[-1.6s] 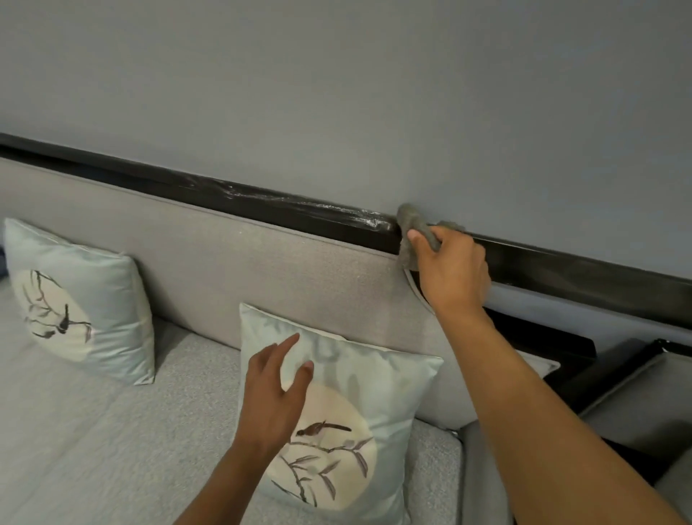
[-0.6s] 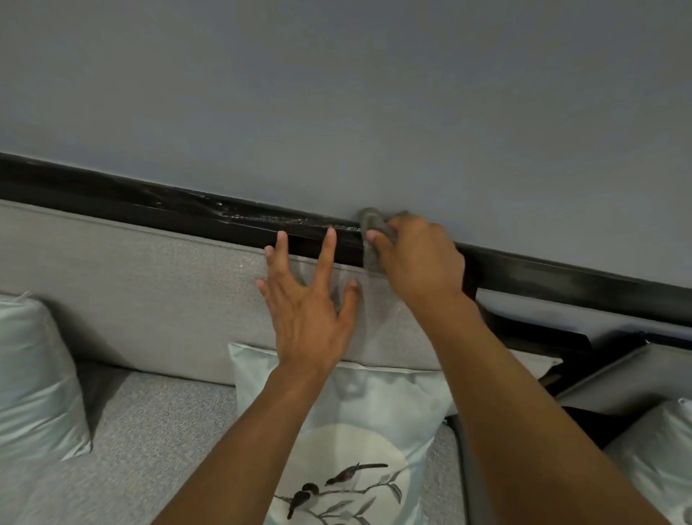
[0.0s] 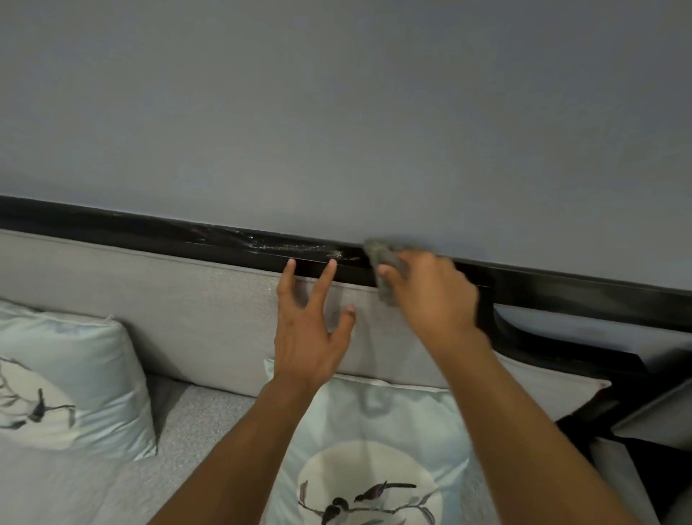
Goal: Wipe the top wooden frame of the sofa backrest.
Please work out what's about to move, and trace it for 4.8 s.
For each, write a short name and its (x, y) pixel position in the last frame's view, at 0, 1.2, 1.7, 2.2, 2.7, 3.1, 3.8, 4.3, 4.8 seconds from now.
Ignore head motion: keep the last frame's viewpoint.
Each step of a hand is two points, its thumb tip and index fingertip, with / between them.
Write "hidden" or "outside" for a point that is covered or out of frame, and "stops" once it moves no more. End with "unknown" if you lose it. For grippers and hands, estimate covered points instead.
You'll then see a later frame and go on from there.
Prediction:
gray cleaning cloth: (386, 261) (284, 238) (258, 234) (260, 238) (209, 231) (163, 225) (93, 213) (71, 207) (22, 202)
left hand: (353, 302)/(331, 259) (228, 307)/(202, 260) (223, 312)/(201, 258) (223, 314)/(205, 259) (208, 315)/(200, 262) (73, 282)/(45, 228) (63, 266)/(27, 211) (59, 270)/(23, 208) (10, 263)/outside
right hand: (384, 262)/(394, 264) (272, 240)/(293, 248) (247, 233)/(273, 244) (252, 240)/(273, 245) (198, 231)/(223, 238) (146, 227)/(178, 229) (80, 212)/(110, 220) (60, 204)/(87, 216) (10, 205)/(38, 211)

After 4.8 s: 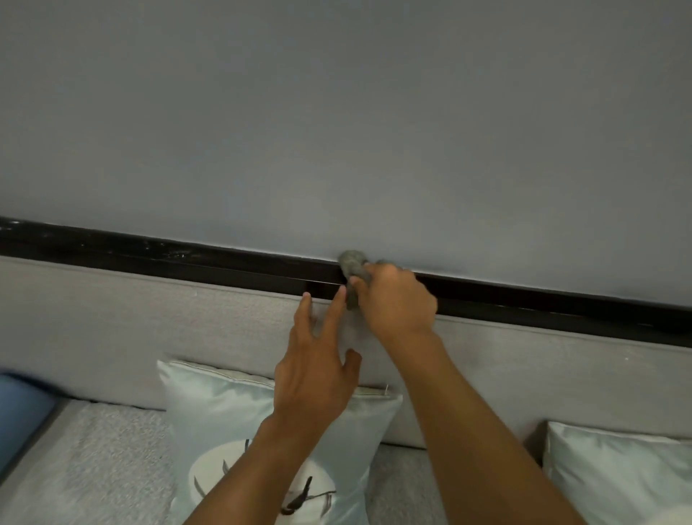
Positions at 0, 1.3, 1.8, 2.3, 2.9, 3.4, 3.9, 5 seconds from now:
gray cleaning cloth: (356, 270) (294, 263) (223, 254) (164, 245) (131, 243) (116, 243) (79, 240) outside
left hand: (358, 342)/(338, 281) (263, 338)/(243, 271) (187, 334)/(155, 270) (104, 299)/(60, 235) (101, 312)/(60, 246) (100, 313)/(62, 245) (2, 299)/outside outside
right hand: (354, 275)/(363, 278) (283, 271)/(298, 252) (210, 259)/(232, 245) (146, 247)/(178, 235) (120, 248)/(149, 231) (102, 249)/(131, 231) (60, 245)/(94, 229) outside/(16, 216)

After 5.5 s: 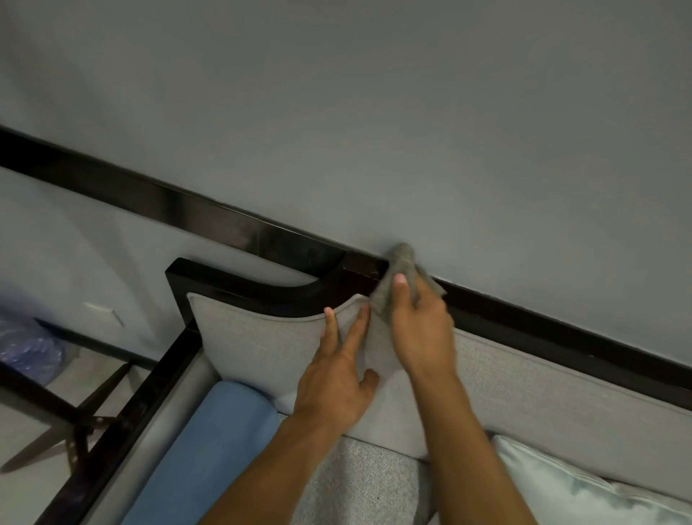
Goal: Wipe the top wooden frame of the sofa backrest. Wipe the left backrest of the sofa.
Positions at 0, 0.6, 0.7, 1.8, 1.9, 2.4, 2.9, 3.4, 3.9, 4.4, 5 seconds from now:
gray cleaning cloth: (403, 276) (372, 282) (417, 297) (352, 267) (349, 267) (264, 294) (219, 287) (231, 311) (311, 361) (261, 358) (216, 326)
left hand: (381, 366)/(364, 302) (383, 361)/(353, 304) (380, 361)/(362, 303) (359, 359)/(338, 307) (333, 358)/(309, 304) (256, 352)/(223, 305) (209, 336)/(183, 292) (216, 393)/(200, 357) (247, 435)/(231, 402) (246, 436)/(231, 407) (232, 426)/(216, 402)
right hand: (403, 274)/(401, 273) (368, 288)/(377, 258) (414, 306)/(422, 275) (348, 267)/(358, 242) (344, 267)/(355, 240) (252, 298)/(275, 278) (211, 283)/(231, 264) (222, 323)/(229, 289) (321, 379)/(317, 342) (258, 371)/(247, 338) (220, 333)/(229, 331)

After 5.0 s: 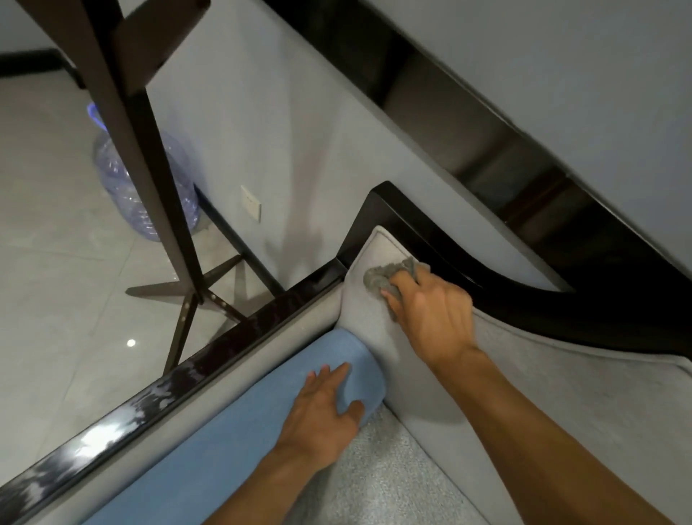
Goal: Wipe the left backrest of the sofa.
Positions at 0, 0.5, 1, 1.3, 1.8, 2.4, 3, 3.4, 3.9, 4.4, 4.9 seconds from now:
gray cleaning cloth: (393, 278) (381, 279) (373, 273) (376, 284) (355, 297) (391, 326) (413, 392) (457, 422) (594, 435) (610, 441) outside
left hand: (360, 395)/(346, 355) (332, 384)/(334, 354) (339, 381)/(328, 347) (338, 382)/(327, 348) (337, 380)/(326, 347) (337, 377)/(325, 343) (340, 380)/(327, 347) (342, 383)/(331, 352) (352, 401)/(337, 366) (351, 404)/(339, 364) (428, 420)/(417, 373)
right hand: (393, 288)/(406, 292) (390, 294)/(391, 283) (375, 288)/(385, 272) (390, 297)/(383, 271) (371, 311)/(370, 302) (418, 350)/(408, 337) (453, 426)/(432, 406) (499, 461)/(481, 443) (629, 499)/(620, 478) (636, 486)/(623, 465) outside

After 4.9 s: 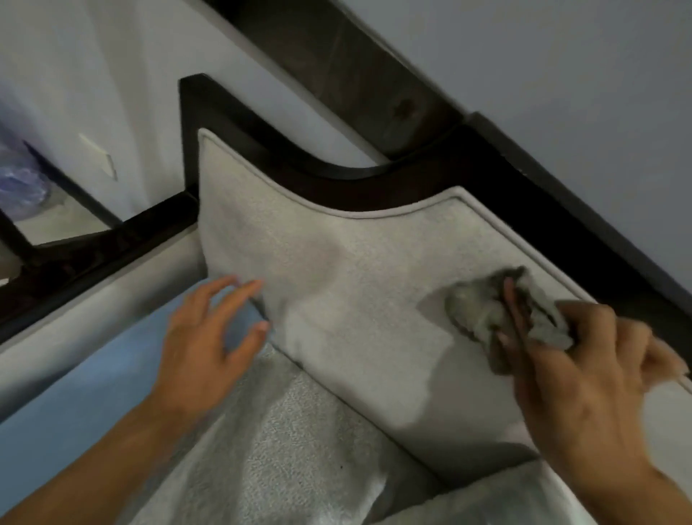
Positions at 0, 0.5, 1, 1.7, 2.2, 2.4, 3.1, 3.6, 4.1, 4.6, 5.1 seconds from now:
gray cleaning cloth: (505, 314) (541, 390) (642, 410) outside outside outside outside outside outside outside outside
left hand: (263, 321)/(257, 281) (501, 308)/(514, 242) (502, 303)/(503, 242) (633, 414)/(647, 361) (635, 420)/(647, 364) outside outside outside outside outside outside
right hand: (513, 339)/(515, 301) (550, 398)/(552, 375) (641, 402)/(658, 380) outside outside outside outside outside outside outside outside

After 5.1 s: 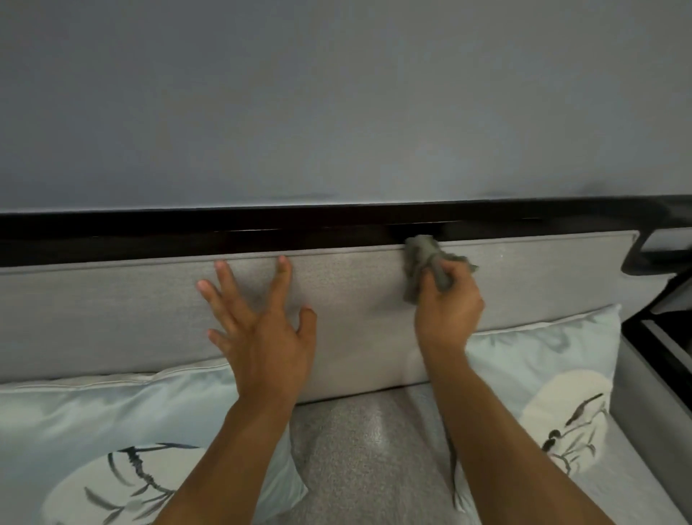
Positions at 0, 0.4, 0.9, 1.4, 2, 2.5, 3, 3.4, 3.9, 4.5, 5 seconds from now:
gray cleaning cloth: (431, 265) (442, 263) (504, 261) (542, 269) (620, 249) (610, 284) (632, 273) (638, 282) (633, 301) (614, 320) (575, 309)
left hand: (309, 307)/(284, 258) (353, 310)/(335, 266) (481, 293)/(467, 246) (492, 295)/(487, 247) (566, 290)/(564, 245) (611, 286)/(615, 244) (615, 289)/(620, 247) (612, 289)/(616, 248) (603, 285)/(616, 250) (599, 296)/(620, 257) (556, 338)/(567, 304)
right hand: (427, 270)/(432, 263) (437, 268)/(441, 261) (501, 267)/(502, 262) (544, 271)/(540, 264) (621, 258)/(626, 258) (615, 291)/(614, 292) (639, 276)/(632, 280) (643, 287)/(637, 292) (633, 305)/(629, 308) (615, 327)/(609, 334) (578, 308)/(577, 316)

